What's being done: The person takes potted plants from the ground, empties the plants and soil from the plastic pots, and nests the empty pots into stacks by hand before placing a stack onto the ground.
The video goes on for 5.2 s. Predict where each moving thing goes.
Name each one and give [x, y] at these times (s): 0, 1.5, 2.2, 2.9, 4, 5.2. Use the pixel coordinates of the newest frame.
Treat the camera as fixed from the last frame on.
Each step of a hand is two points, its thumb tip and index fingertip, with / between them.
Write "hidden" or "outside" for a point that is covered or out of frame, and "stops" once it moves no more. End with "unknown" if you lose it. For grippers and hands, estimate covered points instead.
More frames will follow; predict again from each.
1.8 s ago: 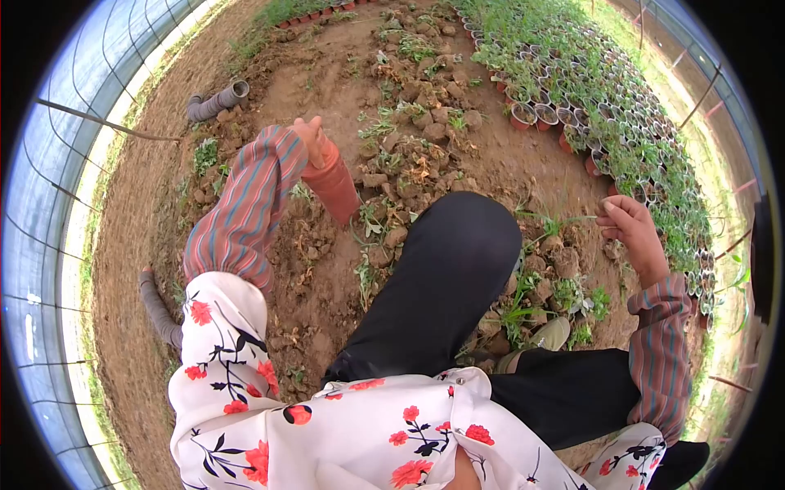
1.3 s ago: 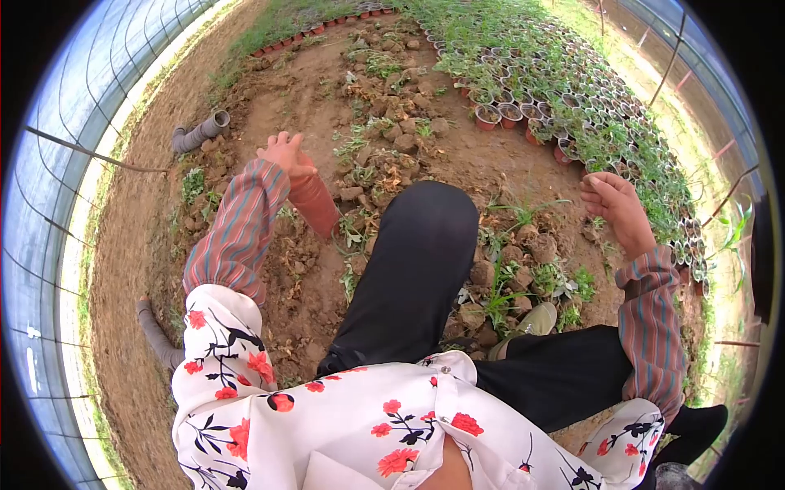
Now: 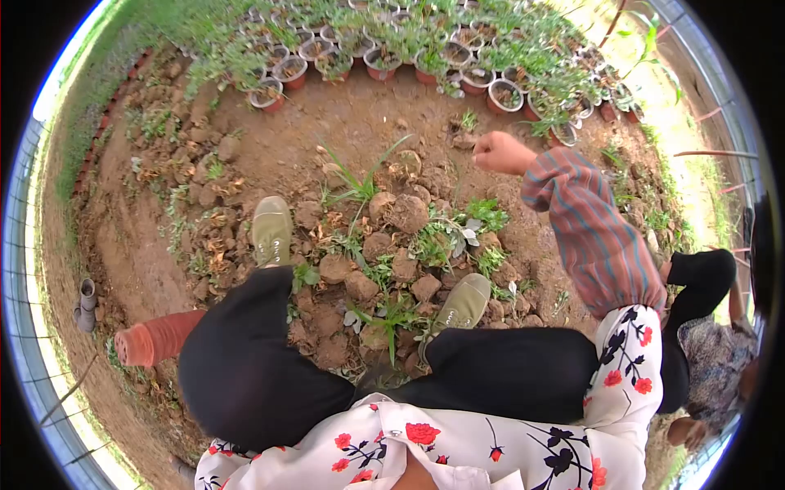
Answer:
tall stack of red plastic pots: [159, 339] hidden [178, 308] [178, 308] hidden hidden
white foam seat with strap: hidden [299, 305] [319, 307] stops
red plastic pot: [429, 67] [429, 67] [429, 67] [429, 67] [434, 67] [372, 111]
leafy plant with root ball: hidden hidden hidden hidden [433, 49] [389, 38]
left hand: [319, 336]/[315, 327] [276, 249]/[275, 248] [234, 254]/[235, 250] [244, 173]/[246, 168] [399, 75]/[414, 69] [357, 65]/[368, 55]
right hand: [474, 160]/[475, 157] [418, 328]/[423, 331] [540, 263]/[546, 263] [357, 101]/[362, 103] [429, 76]/[435, 65] [369, 103]/[373, 105]

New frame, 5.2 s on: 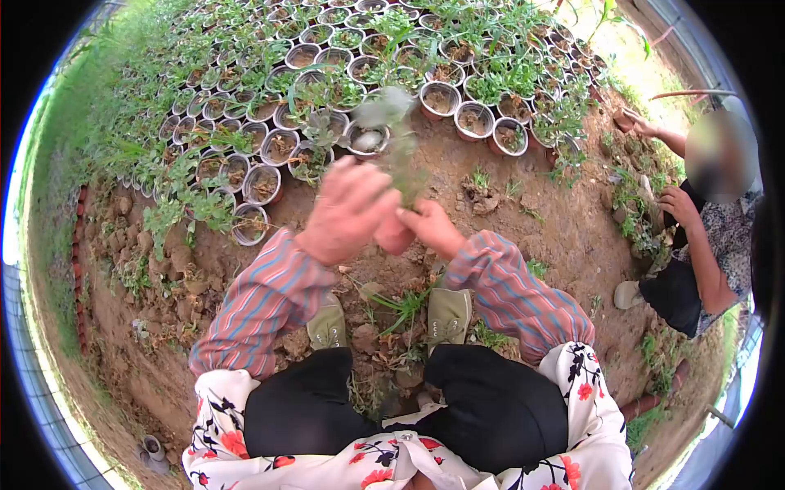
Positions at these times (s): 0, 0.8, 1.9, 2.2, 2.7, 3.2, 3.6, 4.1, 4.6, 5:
red plastic pot: [395, 227] [376, 216] [378, 204] [353, 194] [339, 227] [418, 212] [530, 135] [511, 118] [509, 126] [501, 136]
leafy plant with root ball: [399, 147] [434, 198] [448, 188] [459, 186] [540, 307] hidden hidden hidden hidden hidden
red plastic pot: [473, 121] [473, 121] [473, 121] [473, 121] [473, 121] [473, 121] [473, 121] [473, 121] [472, 119] [464, 134]
left hand: [384, 215]/[394, 199] [365, 197]/[365, 190] [364, 212]/[354, 191] [341, 199]/[327, 184] [327, 229]/[328, 205] [397, 224]/[389, 204] [362, 240]/[356, 235] [347, 243]/[342, 238] [338, 243]/[334, 230] [327, 244]/[322, 230]
right hand: [392, 223]/[393, 218] [404, 197]/[393, 203] [414, 191]/[401, 197] [443, 182]/[431, 187] [538, 334]/[541, 337] [422, 187]/[399, 196] [515, 137]/[521, 127] [496, 129]/[500, 117] [488, 138]/[483, 128] [478, 149]/[478, 147]

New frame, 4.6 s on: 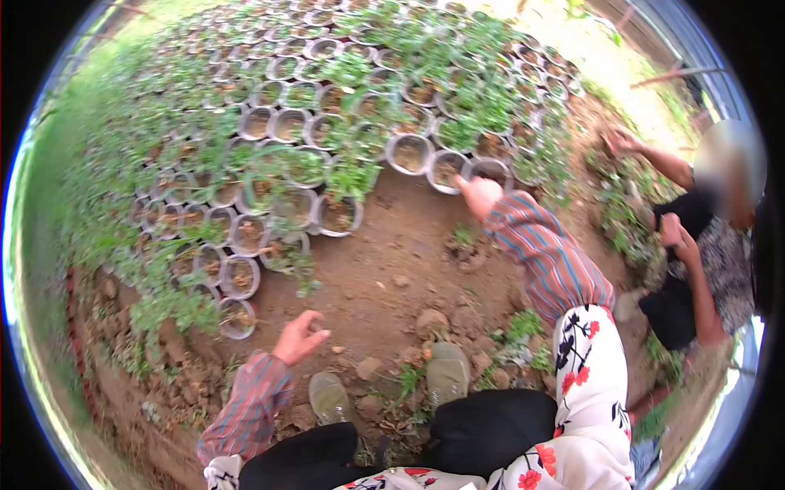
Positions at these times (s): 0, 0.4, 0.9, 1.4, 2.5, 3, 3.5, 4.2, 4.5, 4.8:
red plastic pot: [489, 178] [483, 192] [390, 320] [396, 325] [405, 316] [419, 292] [398, 317] hidden hidden hidden
red plastic pot: [448, 171] [441, 191] [334, 317] [298, 337] [281, 334] [291, 315] [361, 304] [388, 308] [421, 290] [426, 294]
red plastic pot: [489, 185] [489, 185] [489, 185] [489, 185] [489, 185] [489, 185] [489, 185] [489, 185] [367, 335] [347, 319]
left hand: [328, 334]/[321, 319] [316, 340]/[309, 323] [302, 312]/[338, 308] [300, 335]/[283, 309] [280, 342]/[277, 314] [278, 321]/[271, 296] [357, 326]/[334, 279] [374, 355]/[361, 287] [354, 362]/[366, 323] [337, 329]/[331, 299]
right hand: [468, 192]/[461, 180] [458, 207]/[458, 204] [368, 349]/[356, 334] [398, 330]/[391, 306] [410, 300]/[393, 295] [429, 275]/[409, 268] [393, 295]/[368, 284] [403, 295]/[377, 283] [434, 270]/[413, 263] [435, 275]/[418, 269]

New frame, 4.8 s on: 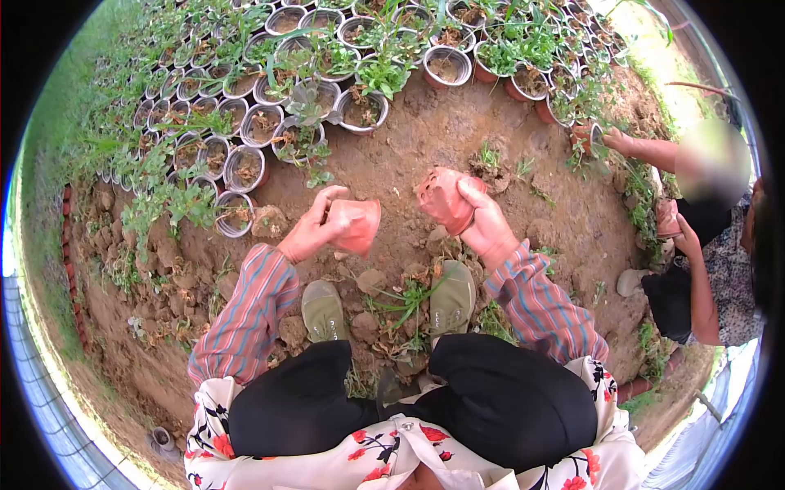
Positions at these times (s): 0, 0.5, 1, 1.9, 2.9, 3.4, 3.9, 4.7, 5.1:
red plastic pot: [449, 200] [440, 207] [438, 208] [426, 222] hidden hidden hidden hidden hidden
red plastic pot: [353, 225] [340, 230] [333, 213] [385, 196] [412, 230] [415, 235] [418, 236] [418, 238] [419, 222]
red plastic pot: [233, 214] [233, 214] [233, 214] [233, 214] [231, 212] [212, 229] [267, 223] [270, 222] [300, 193]
left hand: [347, 223]/[344, 193] [345, 229]/[338, 209] [320, 210]/[321, 181] [404, 238]/[398, 180] [261, 231]/[263, 215] [237, 253]/[228, 225] [276, 218]/[266, 202] [260, 221]/[260, 213] [282, 194]/[276, 194]
right hand: [462, 179]/[444, 172] [450, 187]/[432, 181] [446, 191]/[429, 184] [425, 201]/[395, 179] [416, 218]/[405, 208] [418, 223]/[404, 216] [421, 223]/[408, 215] [421, 224]/[408, 216] [428, 207]/[410, 199]

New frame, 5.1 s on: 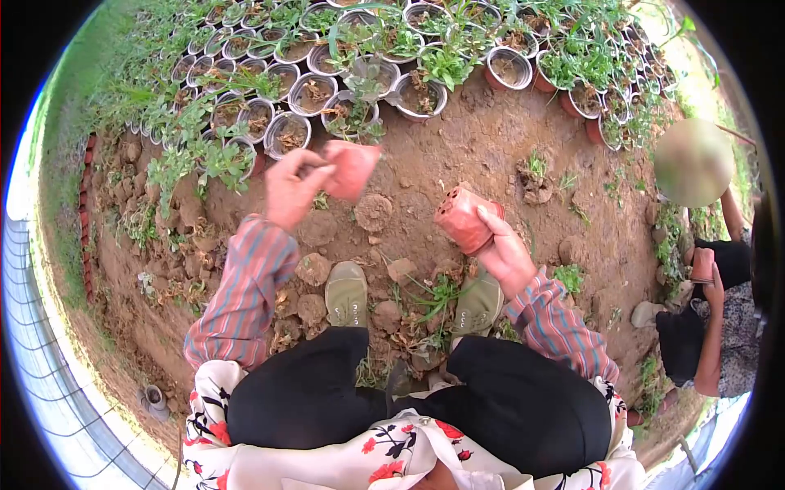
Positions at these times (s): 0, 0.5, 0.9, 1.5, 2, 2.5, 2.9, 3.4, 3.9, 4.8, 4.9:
red plastic pot: [350, 169] [436, 205] [449, 220] [477, 215] [515, 228] [524, 233] hidden [574, 263] [570, 318] [568, 268] [569, 270]
red plastic pot: [350, 116] [350, 116] [350, 116] [350, 113] [352, 113] [347, 114] [364, 131] [414, 187] [435, 263] [375, 182] [383, 180]
left hand: [330, 168]/[324, 166] [437, 223]/[418, 165] [445, 253]/[426, 175] [344, 150]/[340, 137] [343, 148]/[342, 124] [344, 146]/[343, 131] [346, 157]/[345, 151] [377, 210]/[375, 201] [414, 219]/[450, 226] [370, 177]/[372, 163] [376, 175]/[378, 164]
right hand: [479, 207]/[461, 195] [464, 211]/[447, 191] [452, 235]/[441, 206] [482, 217]/[470, 199] [488, 214]/[479, 200] [492, 219]/[481, 208] [674, 184]/[671, 153] [515, 213]/[511, 201] [483, 271]/[488, 241] [504, 230]/[500, 214] [505, 233]/[500, 216]

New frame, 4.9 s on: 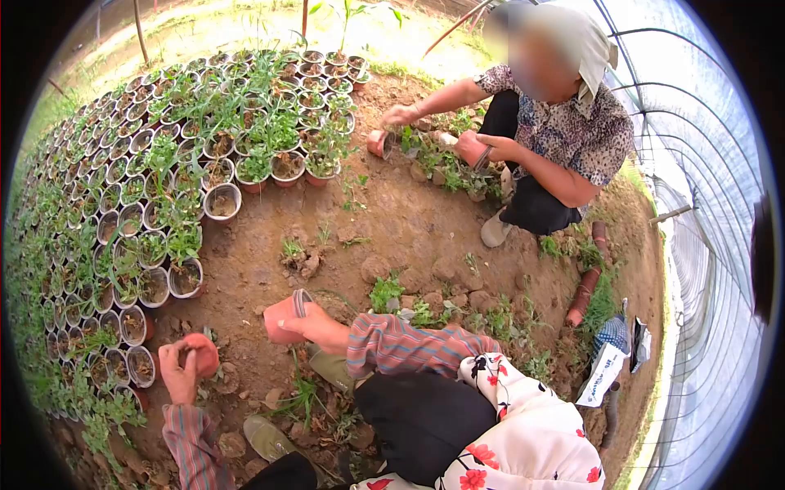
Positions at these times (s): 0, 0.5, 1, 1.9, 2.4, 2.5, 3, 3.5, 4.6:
red plastic pot: [198, 355] [200, 345] [196, 343] [244, 335] [282, 301] [287, 299] [262, 315] [271, 309] [267, 314]
red plastic pot: [185, 278] [185, 278] [185, 278] [185, 278] [196, 284] [224, 290] [252, 342] [243, 358] [239, 318]
left hand: [192, 356]/[187, 348] [179, 334]/[181, 339] [191, 344]/[188, 347] [287, 349]/[271, 322] [204, 298]/[202, 295] [225, 316]/[223, 309] [211, 332]/[243, 318] [239, 345]/[231, 335] [235, 323]/[212, 295]
right hand: [280, 323]/[273, 315] [286, 320]/[280, 312] [286, 317]/[280, 311] [262, 319]/[246, 313] [294, 290]/[285, 282] [296, 286]/[288, 279] [271, 328]/[259, 302] [281, 300]/[273, 290] [274, 293]/[262, 293]

